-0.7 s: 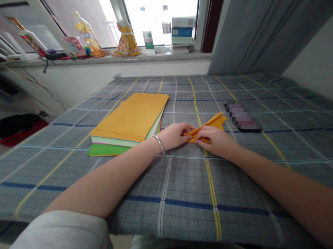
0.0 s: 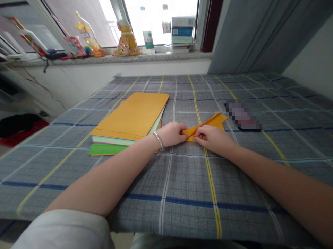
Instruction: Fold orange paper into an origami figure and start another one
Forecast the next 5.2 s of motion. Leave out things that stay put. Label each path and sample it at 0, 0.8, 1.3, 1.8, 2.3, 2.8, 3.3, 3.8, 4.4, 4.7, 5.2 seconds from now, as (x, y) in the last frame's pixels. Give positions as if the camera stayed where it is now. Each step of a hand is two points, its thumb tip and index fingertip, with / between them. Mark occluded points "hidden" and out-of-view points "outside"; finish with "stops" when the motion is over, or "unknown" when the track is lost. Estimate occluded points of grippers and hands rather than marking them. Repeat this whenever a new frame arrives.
left hand: (186, 137)/(184, 139) (190, 139)/(188, 137) (190, 140)/(192, 132) (191, 141)/(192, 143) (186, 142)/(189, 143) (186, 144)/(189, 143) (185, 143)/(187, 143) (188, 144)/(187, 143) (196, 145)/(200, 142) (197, 145)/(200, 141) (195, 144)/(196, 140)
right hand: (196, 137)/(200, 140) (197, 138)/(198, 138) (199, 137)/(194, 140) (199, 139)/(195, 140) (198, 141)/(193, 144) (202, 141)/(194, 142) (211, 139)/(203, 145) (203, 143)/(197, 140) (203, 144)/(204, 143) (206, 142)/(203, 136) (216, 139)/(209, 132)

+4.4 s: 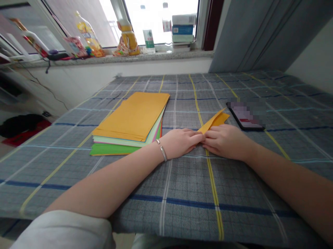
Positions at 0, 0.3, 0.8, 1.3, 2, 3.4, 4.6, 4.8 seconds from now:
folded orange paper: (212, 122) (213, 119) (209, 128) (207, 127) (199, 121) (193, 127) (184, 123) (184, 123)
left hand: (198, 145)/(201, 142) (198, 145)/(201, 141) (196, 144)/(197, 140) (194, 133)/(194, 133) (187, 131)/(189, 131) (196, 138)/(201, 132) (196, 142)/(203, 142) (197, 143)/(204, 141)
right hand: (204, 144)/(205, 143) (207, 142)/(204, 135) (218, 139)/(210, 132) (214, 128)/(207, 122) (210, 129)/(207, 123) (207, 152)/(204, 136) (205, 138)/(207, 139) (205, 137)/(208, 138)

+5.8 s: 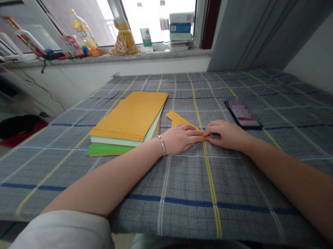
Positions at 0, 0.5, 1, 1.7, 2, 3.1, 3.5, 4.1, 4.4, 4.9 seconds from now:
folded orange paper: (182, 121) (182, 121) (182, 122) (180, 120) (181, 120) (192, 129) (184, 126) (199, 127) (198, 126) (195, 128)
right hand: (207, 138)/(205, 138) (203, 137)/(201, 129) (208, 138)/(203, 130) (205, 137)/(200, 122) (210, 137)/(200, 121) (198, 137)/(201, 134) (200, 133)/(203, 132) (210, 122)/(207, 119) (207, 127)/(202, 112) (205, 131)/(196, 113)

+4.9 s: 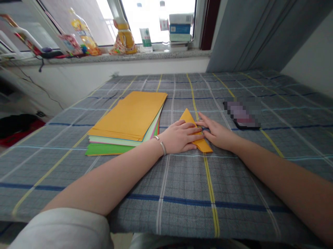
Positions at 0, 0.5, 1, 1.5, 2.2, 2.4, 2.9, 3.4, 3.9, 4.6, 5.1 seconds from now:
folded orange paper: (194, 128) (193, 134) (193, 133) (193, 133) (195, 134) (196, 133) (197, 136) (198, 133) (199, 131) stops
left hand: (198, 148)/(204, 136) (198, 143)/(198, 127) (198, 139)/(195, 125) (196, 139)/(198, 124) (195, 131)/(198, 130) (192, 134)/(197, 127) (198, 142)/(201, 136) (198, 139)/(201, 136) (196, 138)/(195, 139) (194, 138)/(198, 138) (196, 139)/(202, 135)
right hand: (204, 131)/(195, 113) (197, 149)/(195, 133) (201, 141)/(202, 139) (205, 137)/(203, 135) (204, 136)/(202, 133) (206, 135)/(204, 134) (207, 134)/(204, 131) (209, 143)/(200, 138) (204, 135)/(205, 137) (204, 135)/(205, 135) (207, 133)/(204, 133)

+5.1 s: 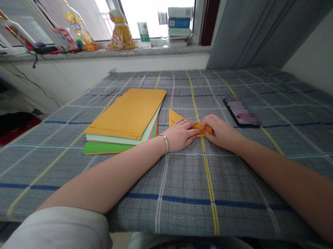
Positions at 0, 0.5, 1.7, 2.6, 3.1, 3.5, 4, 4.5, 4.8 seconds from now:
left hand: (195, 137)/(201, 133) (195, 137)/(200, 132) (195, 135)/(200, 132) (194, 138)/(199, 135) (193, 139)/(197, 136) (192, 140)/(197, 136) (192, 140)/(195, 136) (198, 138)/(202, 127) (196, 135)/(200, 126)
right hand: (206, 131)/(203, 131) (209, 129)/(203, 127) (207, 137)/(199, 138) (211, 136)/(202, 136) unknown

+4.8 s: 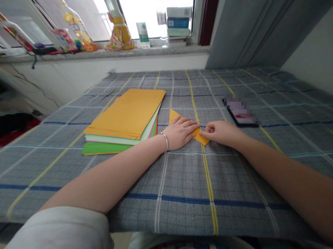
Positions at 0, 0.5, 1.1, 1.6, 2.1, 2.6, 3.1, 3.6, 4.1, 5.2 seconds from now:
folded orange paper: (197, 133) (197, 128) (204, 119) (202, 120) (201, 119) (201, 118) (201, 118) (199, 119) (200, 121) (200, 122)
left hand: (195, 135)/(200, 126) (193, 132)/(203, 119) (193, 130)/(201, 116) (197, 139)/(200, 133) (197, 142)/(199, 130) (201, 143)/(199, 131) (199, 144)/(200, 136) (198, 144)/(199, 144) (194, 145)/(198, 146) (197, 145)/(202, 141)
right hand: (200, 134)/(210, 137) (201, 129)/(205, 131) (208, 129)/(204, 131) (202, 140)/(203, 141) (200, 139)/(202, 139) (199, 138)/(202, 138) (201, 133)/(203, 135) (205, 132)/(200, 130) (200, 139)/(196, 130) (204, 133)/(202, 121)

